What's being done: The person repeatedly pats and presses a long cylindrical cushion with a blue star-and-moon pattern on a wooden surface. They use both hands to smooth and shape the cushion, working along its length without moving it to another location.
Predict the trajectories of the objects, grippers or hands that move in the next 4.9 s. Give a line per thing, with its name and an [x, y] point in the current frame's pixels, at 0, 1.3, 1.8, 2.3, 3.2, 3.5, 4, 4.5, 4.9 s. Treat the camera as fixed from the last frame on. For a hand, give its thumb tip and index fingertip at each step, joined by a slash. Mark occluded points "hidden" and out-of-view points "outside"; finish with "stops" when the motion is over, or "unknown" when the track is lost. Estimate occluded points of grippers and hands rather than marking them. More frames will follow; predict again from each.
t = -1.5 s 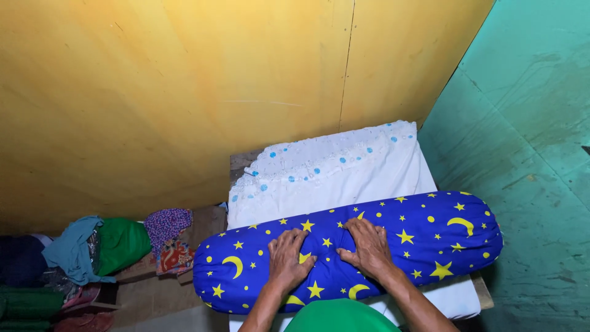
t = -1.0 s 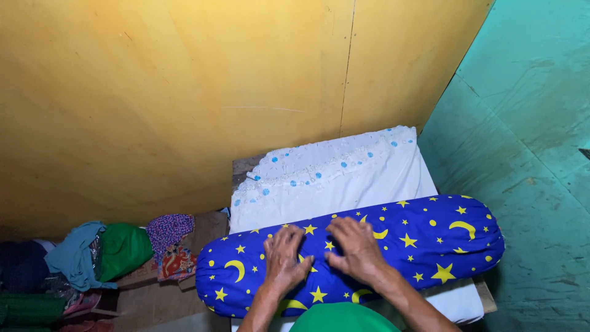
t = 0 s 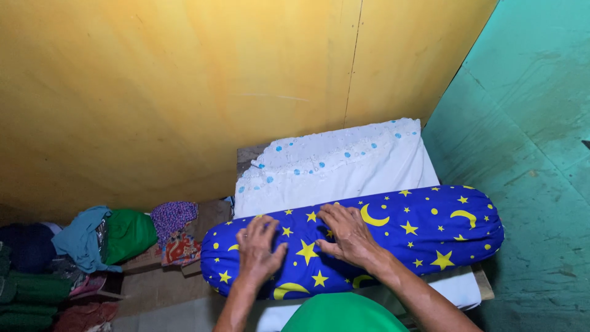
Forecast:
left hand: [287, 249]/[278, 224] [248, 279]/[235, 254] [245, 276]/[233, 252] [241, 274]/[229, 251] [236, 273]/[224, 251] [264, 250]/[248, 230] [313, 240]/[299, 221] stops
right hand: [319, 246]/[320, 215] [284, 273]/[281, 242] [311, 214]/[316, 191] [347, 222]/[355, 203] [422, 220]/[436, 202] [422, 221]/[444, 204] [441, 224]/[459, 208] [438, 229]/[453, 214] [443, 198]/[458, 181]

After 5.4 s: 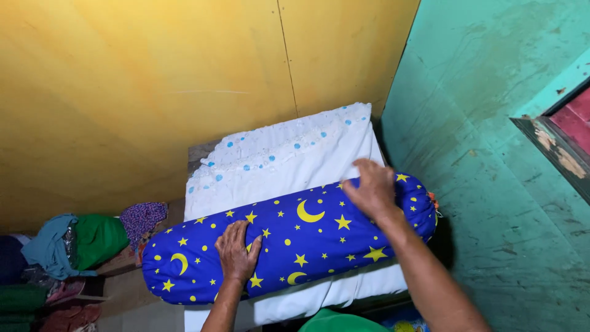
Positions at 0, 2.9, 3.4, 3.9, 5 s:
left hand: [260, 237]/[246, 223] [227, 261]/[207, 243] [282, 230]/[270, 206] [314, 240]/[314, 216] [281, 249]/[271, 228]

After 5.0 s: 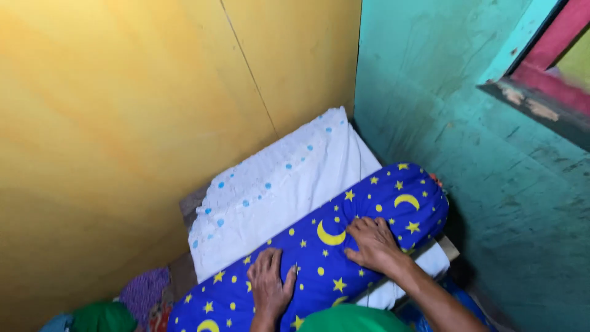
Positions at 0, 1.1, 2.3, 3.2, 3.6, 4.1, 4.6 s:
left hand: [295, 267]/[280, 249] [295, 267]/[280, 249] [270, 280]/[253, 268] [242, 299]/[223, 289] [251, 301]/[228, 285] [266, 297]/[245, 277] [249, 305]/[229, 288]
right hand: [348, 251]/[349, 226] [401, 194]/[419, 176] [363, 226]/[377, 199] [344, 245]/[353, 218] [342, 245]/[348, 215] [317, 267]/[318, 234] [301, 265]/[301, 232]

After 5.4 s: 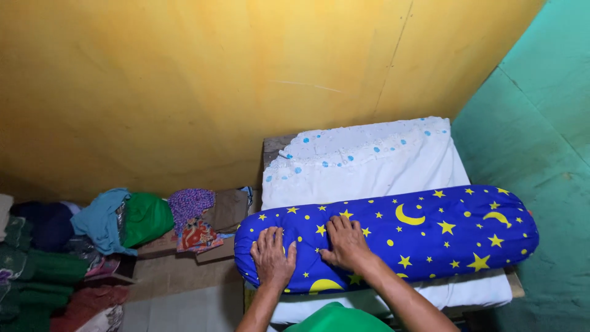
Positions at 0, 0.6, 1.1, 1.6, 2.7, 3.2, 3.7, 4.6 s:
left hand: [294, 244]/[279, 228] [288, 251]/[276, 235] [282, 249]/[268, 234] [280, 249]/[266, 234] [279, 250]/[265, 236] [268, 253]/[251, 237] [278, 258]/[265, 242] [309, 252]/[302, 225]
right hand: [321, 249]/[327, 221] [310, 260]/[311, 230] [456, 198]/[480, 187] [305, 267]/[301, 237] [404, 232]/[421, 215] [353, 262]/[362, 232] [345, 249]/[351, 220] [349, 250]/[356, 225]

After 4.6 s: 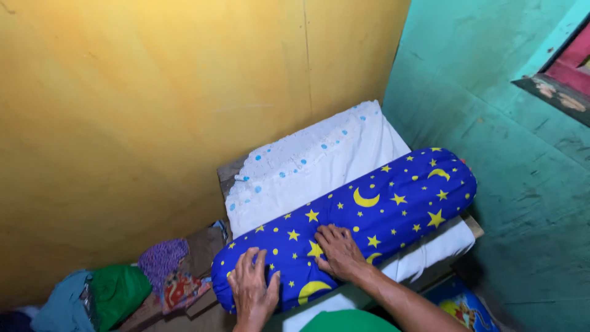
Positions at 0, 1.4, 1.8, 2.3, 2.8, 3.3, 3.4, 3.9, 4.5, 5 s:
left hand: [278, 280]/[264, 256] [314, 263]/[304, 240] [312, 272]/[303, 248] [336, 263]/[325, 244] [329, 268]/[315, 250] [288, 306]/[271, 280] [281, 308]/[264, 282] [247, 286]/[247, 273] [238, 260]/[228, 240] [240, 281]/[229, 269]
right hand: [317, 264]/[317, 238] [350, 242]/[358, 216] [375, 229]/[387, 206] [391, 219]/[400, 195] [422, 209]/[427, 194] [456, 230]/[437, 199] [453, 229]/[436, 200] [441, 202]/[434, 188] [418, 176]/[412, 162] [437, 189]/[449, 170]

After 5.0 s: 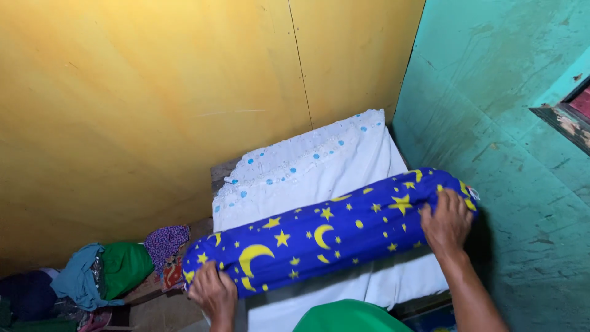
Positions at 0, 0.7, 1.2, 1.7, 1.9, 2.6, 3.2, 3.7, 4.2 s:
left hand: [222, 275]/[213, 262] [236, 289]/[226, 271] [230, 277]/[220, 247] [210, 286]/[180, 273] [220, 279]/[188, 267] [240, 273]/[221, 265] stops
right hand: [426, 206]/[441, 189] [437, 226]/[433, 208] [425, 203]/[425, 188] [420, 220]/[434, 192] [415, 230]/[427, 202] [378, 207]/[389, 192] [351, 217]/[359, 203] [318, 229]/[324, 211] [287, 251]/[287, 230]

